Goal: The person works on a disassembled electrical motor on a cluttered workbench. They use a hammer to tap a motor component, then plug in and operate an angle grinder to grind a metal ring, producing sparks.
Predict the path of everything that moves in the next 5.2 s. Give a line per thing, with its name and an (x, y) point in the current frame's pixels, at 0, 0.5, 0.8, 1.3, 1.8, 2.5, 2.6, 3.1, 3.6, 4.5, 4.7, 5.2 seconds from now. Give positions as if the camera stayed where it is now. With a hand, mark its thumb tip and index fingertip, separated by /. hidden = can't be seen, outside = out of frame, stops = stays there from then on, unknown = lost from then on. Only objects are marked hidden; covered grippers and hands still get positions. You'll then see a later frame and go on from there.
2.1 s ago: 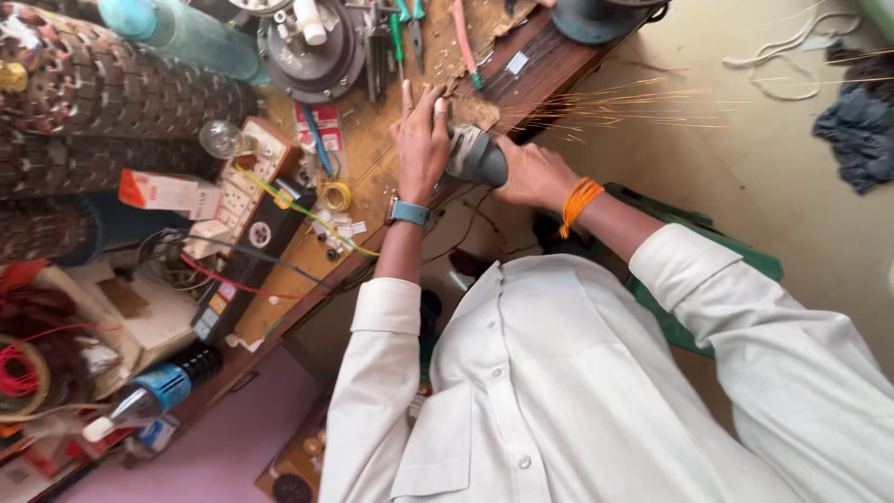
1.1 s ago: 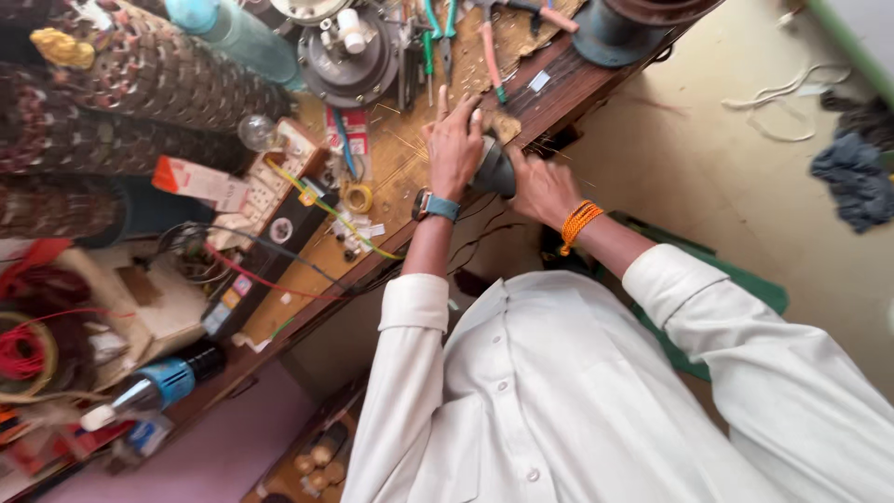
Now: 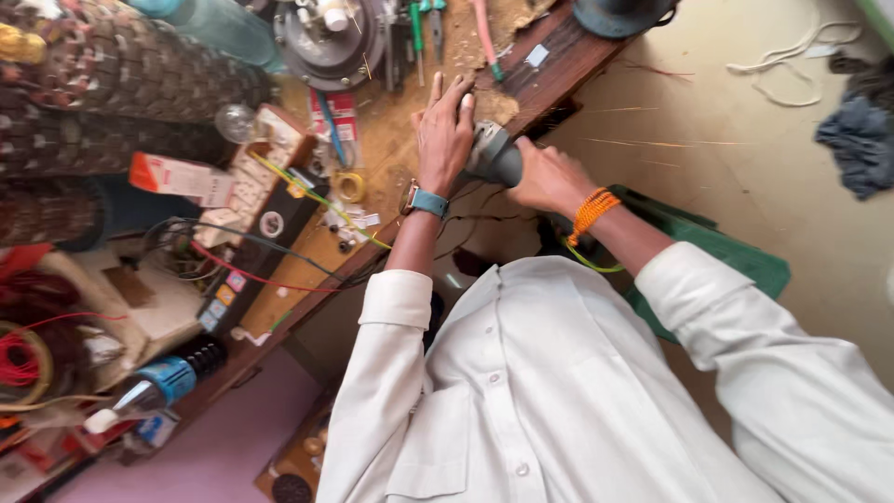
grey angle grinder: (510, 165) (513, 170) (508, 168) (501, 163) (500, 165) (543, 159) (535, 163) (485, 146) (479, 144) (488, 151) (485, 155) (482, 164)
shiny metal ring: (462, 112) (465, 114) (469, 113) (465, 109) (461, 110) (416, 134) (421, 136) hidden hidden hidden hidden hidden
left hand: (464, 98)/(465, 82) (470, 99)/(471, 83) (476, 99)/(477, 82) (471, 96)/(473, 81) (471, 109)/(463, 70) (406, 127)/(381, 93) (419, 131)/(395, 103) (442, 107)/(433, 75) (436, 97)/(430, 81) (443, 97)/(437, 88) (439, 98)/(434, 84) (435, 104)/(432, 93)
right hand: (516, 190)/(521, 146) (509, 202)/(516, 158) (502, 198)/(507, 149) (496, 195)/(506, 152) (503, 189)/(503, 133) (538, 192)/(552, 132) (534, 195)/(541, 136) (502, 172)/(482, 115) (494, 168)/(476, 113) (496, 179)/(484, 122) (494, 181)/(483, 126) (488, 184)/(482, 133)

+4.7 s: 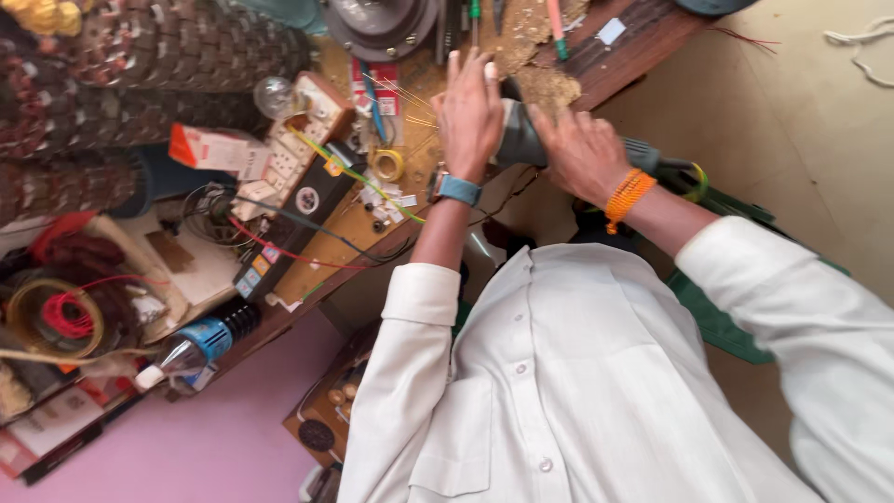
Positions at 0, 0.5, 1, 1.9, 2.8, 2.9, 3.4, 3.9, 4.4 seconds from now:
grey angle grinder: (536, 138) (532, 148) (533, 147) (521, 150) (536, 155) (541, 152) (548, 157) (549, 155) (554, 163)
left hand: (492, 70)/(486, 52) (486, 76)/(484, 61) (498, 81)/(493, 62) (494, 85)/(494, 65) (501, 90)/(499, 66) (509, 90)/(507, 64) (514, 81)/(512, 56) (511, 83)/(512, 57) (513, 95)/(512, 66)
right hand: (543, 167)/(538, 106) (536, 171)/(536, 112) (534, 182)/(537, 124) (521, 182)/(524, 130) (529, 183)/(533, 128) (525, 190)/(530, 142) (530, 177)/(537, 134) (533, 179)/(538, 126) (532, 191)/(543, 148)

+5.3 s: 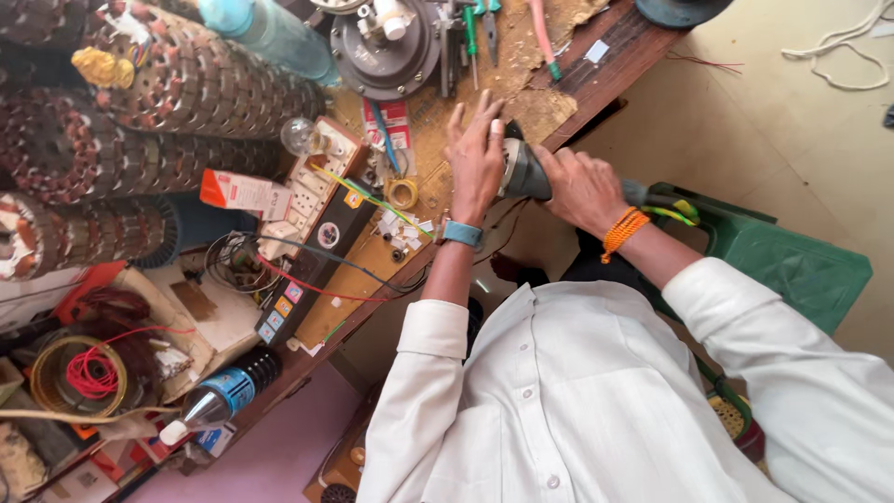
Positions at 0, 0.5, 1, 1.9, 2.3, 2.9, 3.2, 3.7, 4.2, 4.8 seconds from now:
shiny metal ring: hidden hidden (493, 149) (478, 139) (477, 144) (476, 138) (479, 135) (482, 140) (484, 139) hidden
left hand: (498, 124)/(502, 103) (503, 128)/(504, 106) (497, 133)/(493, 106) (477, 116)/(483, 103) (485, 134)/(478, 111) (481, 128)/(477, 107) (484, 125)/(483, 107) (488, 134)/(488, 111) stops
right hand: (541, 200)/(538, 147) (541, 204)/(538, 148) (539, 214)/(540, 161) (551, 198)/(543, 143) (537, 205)/(534, 160) (550, 197)/(540, 143) (536, 203)/(537, 162) (539, 198)/(533, 145) (525, 210)/(524, 177) (530, 205)/(527, 154)

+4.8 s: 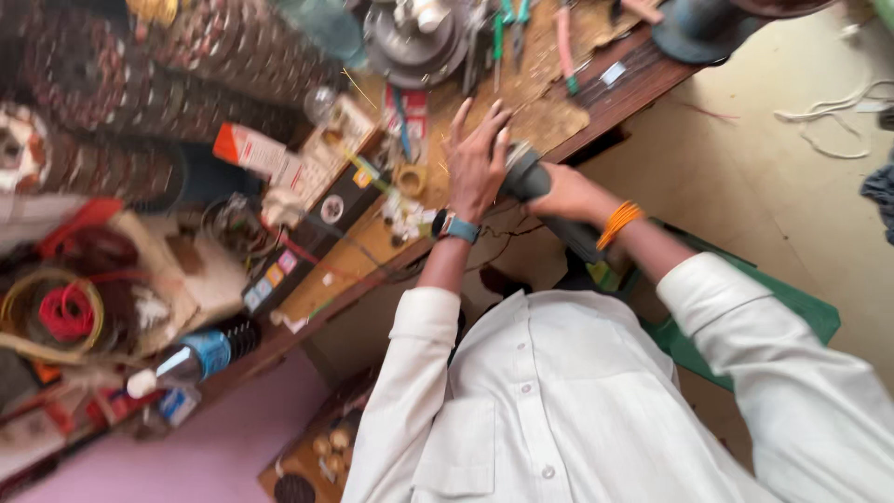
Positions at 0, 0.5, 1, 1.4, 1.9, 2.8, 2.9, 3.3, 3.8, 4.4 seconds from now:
grey angle grinder: (538, 186) (555, 202) (547, 185) (555, 193) (547, 194) (553, 202) (542, 190) (542, 186) (547, 198) (530, 196)
left hand: (503, 132)/(507, 111) (516, 143)/(518, 120) (517, 138)/(516, 112) (520, 147)/(516, 138) (507, 152)/(509, 131) (511, 150)/(515, 129) (507, 149)/(515, 125) (505, 146)/(512, 126) (495, 145)/(504, 126) (497, 153)/(505, 129)
right hand: (531, 211)/(534, 163) (533, 217)/(537, 192) (541, 212)/(547, 168) (545, 219)/(551, 178) (538, 220)/(546, 174) (538, 230)/(542, 185) (546, 217)/(549, 165) (548, 207)/(545, 157) (544, 227)/(550, 180) (524, 220)/(534, 178)

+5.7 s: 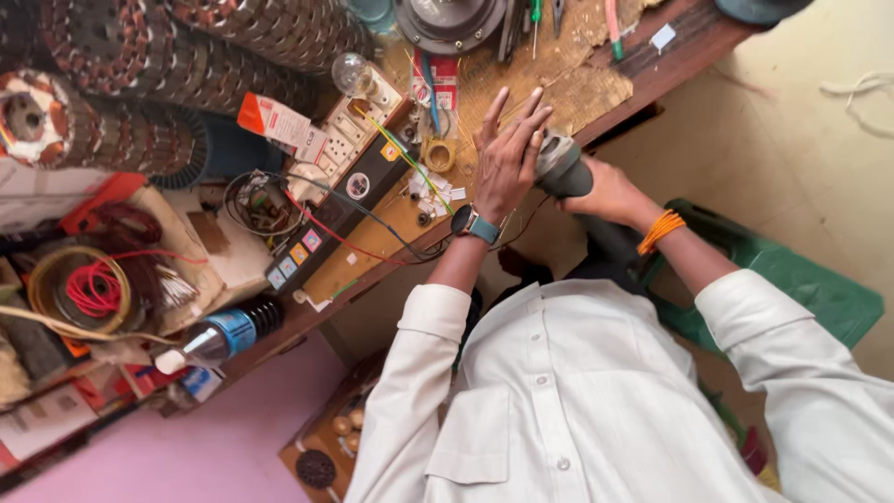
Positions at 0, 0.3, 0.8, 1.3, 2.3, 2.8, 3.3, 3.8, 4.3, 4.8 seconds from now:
grey angle grinder: (576, 182) (581, 183) (581, 177) (567, 184) (609, 191) (623, 180) (581, 174) (585, 179) (579, 168) (575, 161)
shiny metal ring: (529, 141) (535, 135) (532, 140) (529, 144) (541, 141) (535, 124) (529, 121) (533, 117) (533, 117) (542, 120)
left hand: (537, 135)/(547, 109) (542, 132)/(548, 107) (542, 132)/(548, 105) (537, 138)/(543, 108) (549, 143)/(536, 96) (545, 130)/(528, 86) (541, 123)/(536, 84) (540, 120)/(537, 82) stops
right hand: (565, 207)/(575, 166) (566, 205)/(572, 166) (566, 208)/(571, 168) (560, 204)/(572, 165) (591, 216)/(603, 175) (608, 209)/(636, 158) (562, 194)/(566, 157) (563, 198)/(565, 164) (570, 189)/(575, 152) (583, 185)/(589, 134)

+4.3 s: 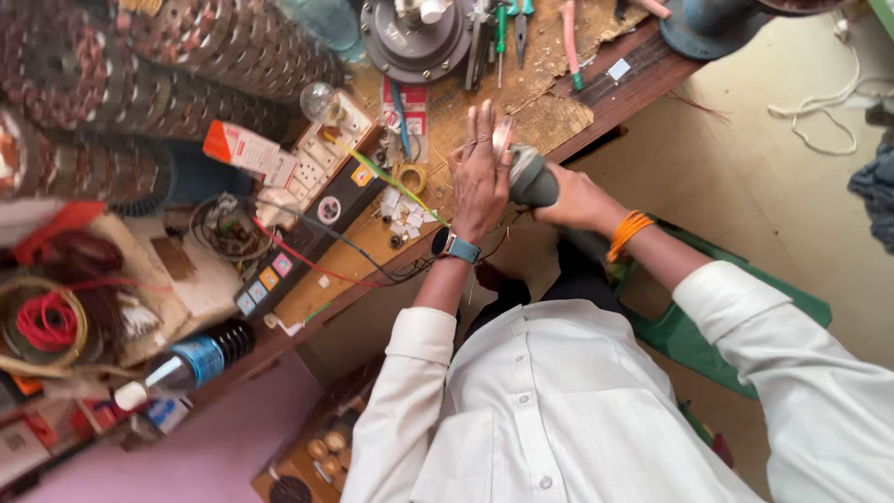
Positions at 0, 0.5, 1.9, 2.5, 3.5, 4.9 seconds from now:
left hand: (509, 153)/(502, 111) (516, 153)/(497, 107) (510, 153)/(498, 111) (504, 149)/(502, 114) (501, 157)/(500, 120) (506, 160)/(482, 113)
right hand: (537, 212)/(541, 176) (549, 208)/(553, 160) (530, 220)/(533, 182) (541, 215)/(545, 169) (525, 217)/(535, 177) (541, 208)/(549, 164)

